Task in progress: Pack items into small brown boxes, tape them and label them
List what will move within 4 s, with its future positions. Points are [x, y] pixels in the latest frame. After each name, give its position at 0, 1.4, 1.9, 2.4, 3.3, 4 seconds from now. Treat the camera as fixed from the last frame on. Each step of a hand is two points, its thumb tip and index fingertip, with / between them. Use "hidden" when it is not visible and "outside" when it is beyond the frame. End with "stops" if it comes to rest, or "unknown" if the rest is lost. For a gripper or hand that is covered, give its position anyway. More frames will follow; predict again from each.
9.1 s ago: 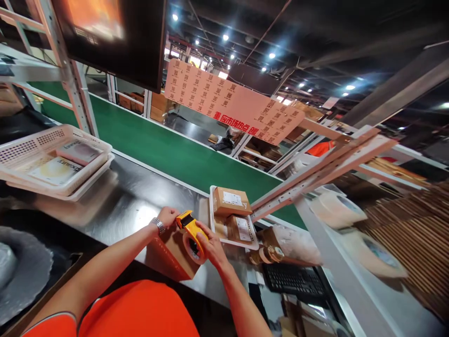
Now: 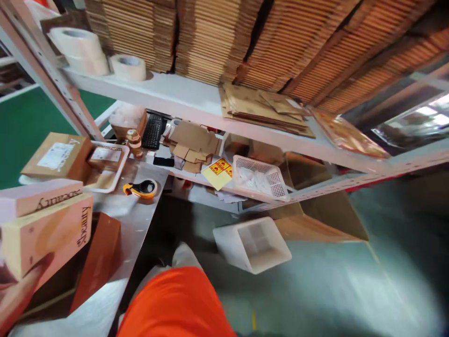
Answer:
brown box with white lettering: [74, 271] [99, 260] [113, 246] [116, 259] [116, 265] [123, 260]
pink and yellow product cartons: hidden [107, 258] [119, 259] [119, 259] hidden hidden

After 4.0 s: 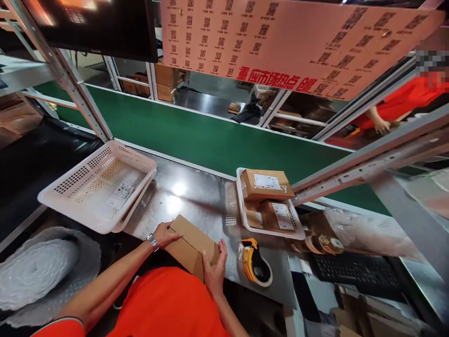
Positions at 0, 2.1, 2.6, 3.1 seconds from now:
brown box with white lettering: [191, 246] [198, 250] [196, 256] [197, 252]
yellow tape dispenser: [255, 264] hidden [211, 244] [207, 243]
left hand: [183, 234]/[181, 229] [195, 223]/[194, 224] [198, 211]/[198, 225] [191, 216]/[193, 217]

